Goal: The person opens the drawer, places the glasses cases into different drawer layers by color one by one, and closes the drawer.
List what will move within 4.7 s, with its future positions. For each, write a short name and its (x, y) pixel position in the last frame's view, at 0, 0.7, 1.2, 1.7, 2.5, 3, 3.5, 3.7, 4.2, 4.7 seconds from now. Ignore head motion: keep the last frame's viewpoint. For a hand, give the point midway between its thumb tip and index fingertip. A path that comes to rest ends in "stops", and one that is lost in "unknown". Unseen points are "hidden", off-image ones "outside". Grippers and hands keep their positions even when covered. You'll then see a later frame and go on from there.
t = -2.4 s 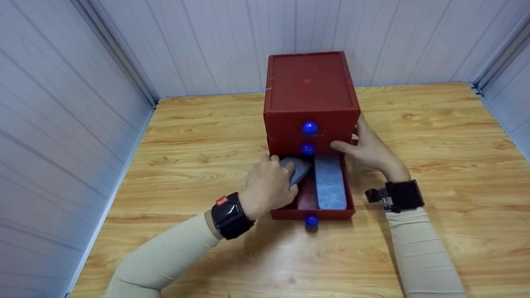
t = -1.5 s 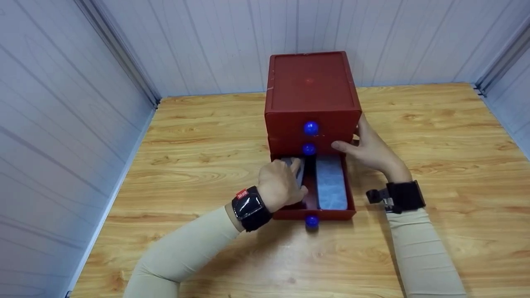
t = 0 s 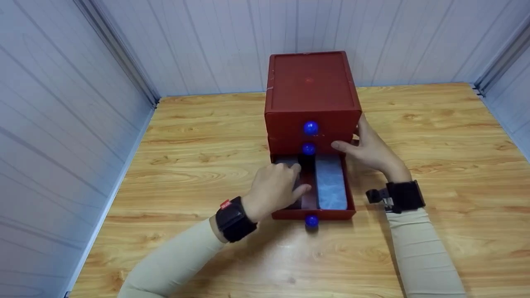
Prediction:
dark gray glasses case: (287, 178) (287, 182) (287, 182) (287, 182) (287, 182) (287, 174) (287, 166) (287, 164) (287, 160) hidden
red drawer with blue knob: (312, 188) (312, 188) (312, 188) (312, 188) (312, 187) (311, 181) (310, 172) (310, 169) (309, 164) (308, 160)
left hand: (299, 185) (314, 234) (308, 241) (309, 233) (315, 221) (314, 212) (313, 197) (312, 191) (311, 178) (310, 169)

